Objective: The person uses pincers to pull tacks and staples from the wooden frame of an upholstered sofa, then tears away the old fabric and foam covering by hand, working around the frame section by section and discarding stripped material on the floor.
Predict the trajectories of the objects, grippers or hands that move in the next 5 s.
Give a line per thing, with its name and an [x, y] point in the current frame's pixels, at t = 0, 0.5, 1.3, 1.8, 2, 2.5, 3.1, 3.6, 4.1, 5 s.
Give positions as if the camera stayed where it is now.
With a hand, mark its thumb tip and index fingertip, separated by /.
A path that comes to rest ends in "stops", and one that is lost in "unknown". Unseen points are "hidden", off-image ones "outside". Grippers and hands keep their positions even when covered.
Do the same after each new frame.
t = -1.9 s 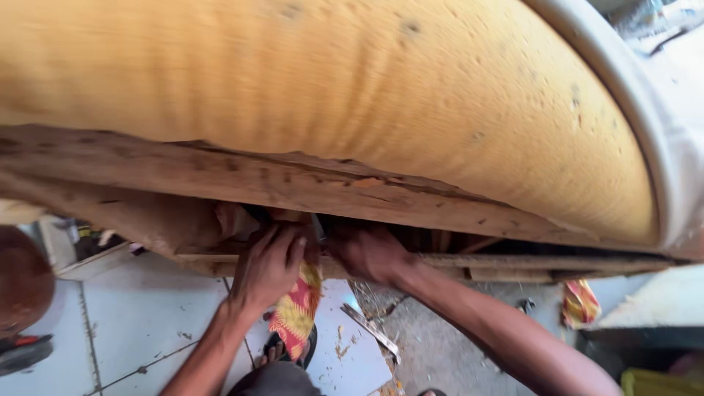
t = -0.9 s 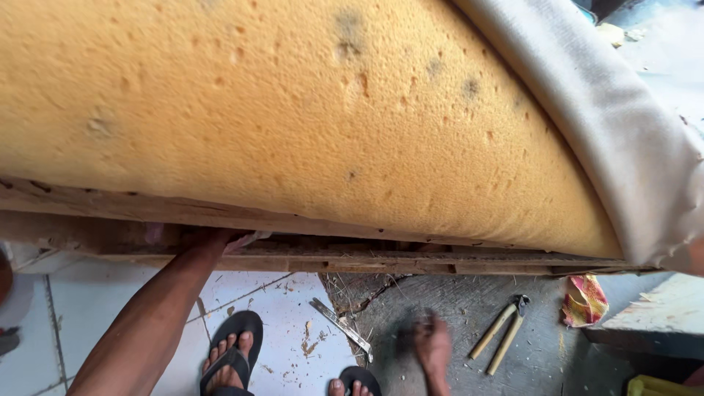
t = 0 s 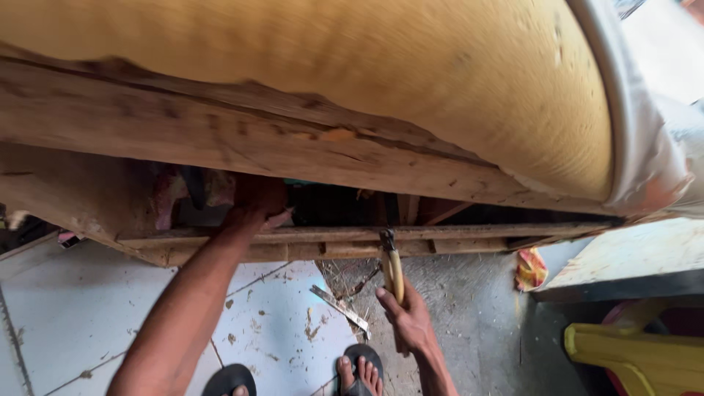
wooden-handled pincers: [393, 270] [401, 275] hidden hidden hidden [508, 233] [590, 95] [389, 24] [422, 25] outside
red and yellow patterned fabric strip: [225, 200] [238, 213] [247, 224] [253, 231] [228, 193] [308, 71] outside outside outside outside
left hand: [293, 186]/[277, 200] [265, 251]/[251, 227] [269, 248]/[254, 229] [267, 239]/[249, 223] [272, 236]/[254, 207] [320, 26]/[253, 94] outside outside outside unknown
right hand: [380, 294]/[385, 294] [377, 270]/[383, 263] [399, 246]/[395, 248] [396, 213]/[390, 218] [402, 217]/[394, 223] [468, 167]/[451, 178] [555, 149]/[549, 163] [378, 125]/[348, 124] [392, 97]/[366, 114] outside

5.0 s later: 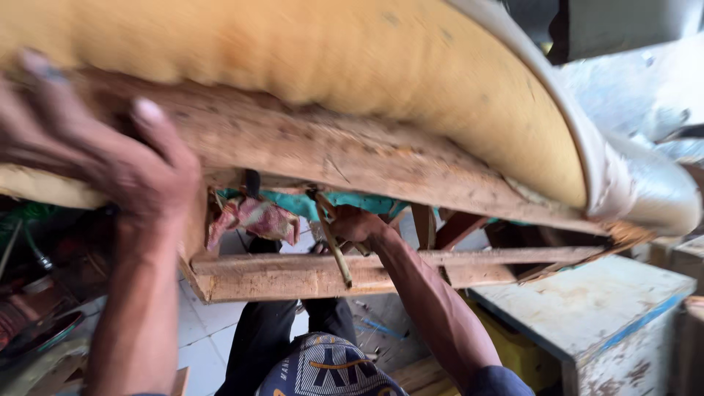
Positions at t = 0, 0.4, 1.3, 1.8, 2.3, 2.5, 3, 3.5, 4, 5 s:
wooden-handled pincers: [330, 233] [321, 226] [359, 211] [312, 223] [345, 201] [303, 222] [287, 225] [346, 215] [290, 242] [287, 223]
loose black webbing strap: [252, 183] hidden hidden hidden hidden hidden hidden hidden [240, 202] [197, 186]
left hand: [131, 117]/[37, 75] [196, 131]/[117, 92] [188, 128]/[104, 84] [190, 125]/[109, 85] [192, 120]/[113, 79] [194, 119]/[118, 79] [199, 120]/[130, 82] [215, 145]/[166, 112] [267, 196]/[261, 207] [198, 219]/[193, 222]
right hand: [333, 231]/[327, 224] [317, 231]/[304, 227] [346, 217]/[341, 204] [305, 219]/[292, 219] [340, 209]/[325, 191] [297, 223]/[291, 218] [279, 218]/[276, 213] [361, 220]/[347, 207] [284, 234]/[276, 223] [275, 216]/[274, 223]

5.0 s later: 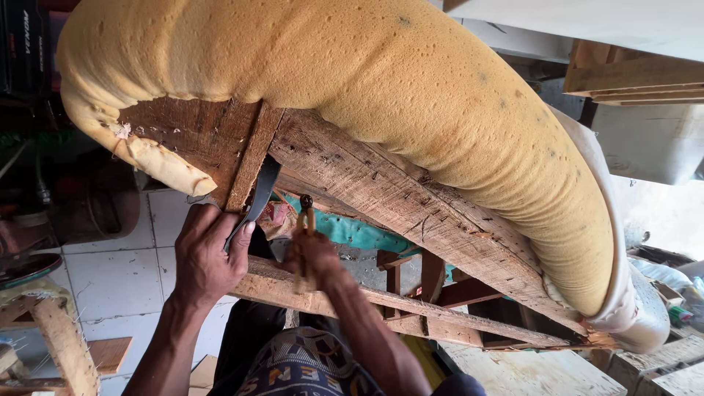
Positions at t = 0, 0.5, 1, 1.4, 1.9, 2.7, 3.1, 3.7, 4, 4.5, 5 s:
wooden-handled pincers: [305, 236] [350, 225] [285, 236] [281, 237] [284, 242] [300, 239] [286, 240] [305, 237] [271, 236] [263, 244] [292, 232]
loose black webbing strap: [262, 192] [264, 190] [261, 196] [262, 198] [261, 203] [262, 204] [262, 214] [258, 207] [253, 204] stops
left hand: [250, 223]/[242, 223] [254, 225]/[247, 219] [250, 227]/[241, 226] [252, 230]/[240, 230] [251, 232]/[241, 231] [252, 231]/[241, 230] [254, 234]/[244, 233] [251, 233]/[240, 234] [246, 233]/[236, 232] [245, 235]/[235, 230] [246, 237]/[233, 239]
right hand: [297, 227]/[292, 232] [334, 245]/[328, 228] [285, 230]/[271, 231] [283, 227]/[275, 226] [282, 233]/[273, 228] [289, 243]/[283, 243] [272, 233]/[260, 233] [310, 257]/[306, 224] [252, 229]/[240, 223] [253, 231]/[244, 222] [296, 250]/[293, 242]

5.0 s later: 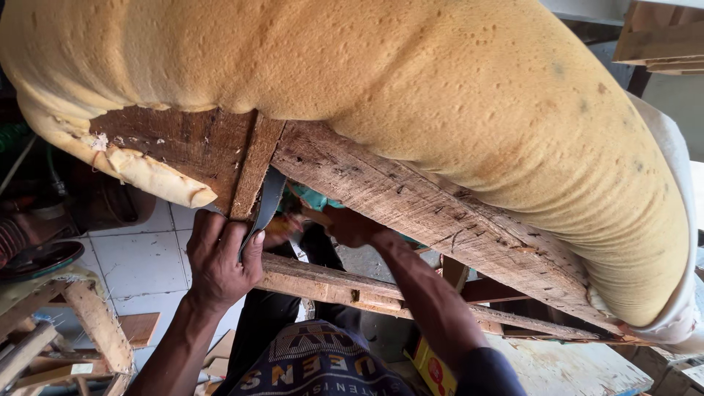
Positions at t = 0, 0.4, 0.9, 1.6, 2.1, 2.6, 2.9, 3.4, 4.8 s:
wooden-handled pincers: [311, 217] [329, 233] [288, 226] [379, 253] [373, 243] [385, 241] [393, 257] hidden [397, 273]
loose black webbing strap: [268, 198] [265, 199] [269, 194] [264, 203] [258, 206] [258, 205] [256, 206] [263, 208] [263, 213]
right hand: [315, 236]/[312, 227] [323, 240]/[321, 212] [268, 219]/[259, 214] [383, 272]/[382, 244] [367, 262]/[381, 233] [398, 254]/[390, 227] [400, 258]/[395, 234] [398, 256]/[392, 232] [393, 265]/[390, 250]

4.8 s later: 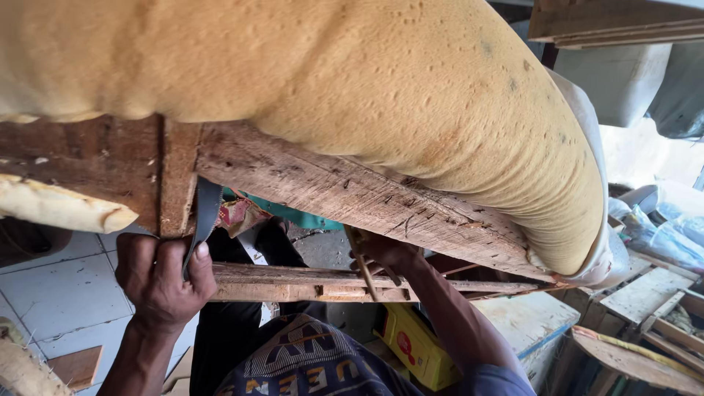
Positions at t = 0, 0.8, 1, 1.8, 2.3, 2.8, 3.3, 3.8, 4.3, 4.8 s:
wooden-handled pincers: [359, 253] [358, 243] [358, 240] [339, 247] [325, 252] [328, 252] [331, 257] [349, 276] [368, 296] [362, 269]
loose black webbing strap: [206, 209] [205, 203] [207, 205] [212, 208] [215, 210] [216, 213] [211, 216] [177, 200] [285, 235] [285, 235]
left hand: [204, 240]/[190, 239] [203, 239]/[188, 238] [201, 240]/[189, 240] [205, 243]/[192, 247] [206, 244]/[193, 249] [209, 245]/[192, 255] [204, 245]/[190, 253] [180, 245]/[165, 246] [376, 284]/[387, 265] [439, 241]/[466, 205]
right hand: [353, 246]/[349, 232] [370, 221]/[368, 208] [352, 244]/[348, 229] [358, 229]/[362, 216] [317, 244]/[311, 243] [320, 238]/[312, 242] [318, 233]/[316, 238] [339, 248]/[338, 232] [366, 294]/[362, 277] [365, 240]/[349, 237]

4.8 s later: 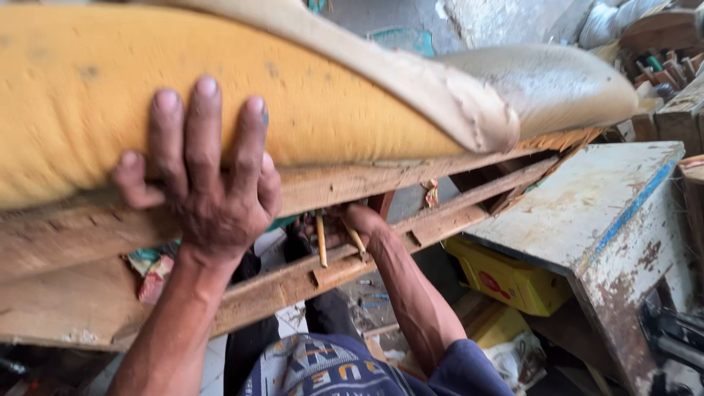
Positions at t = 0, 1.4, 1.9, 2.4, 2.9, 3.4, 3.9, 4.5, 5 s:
wooden-handled pincers: [336, 231] [370, 265] [520, 184] [482, 195] [454, 181] [485, 188] [478, 182] [479, 164] [538, 178]
right hand: [319, 203]/[304, 209] [357, 281]/[357, 259] [527, 203]/[529, 182] [478, 201]/[470, 185] [458, 181]/[435, 167] [478, 196]/[465, 195] [476, 180]/[457, 167] [488, 156]/[464, 157] [530, 179]/[514, 175]

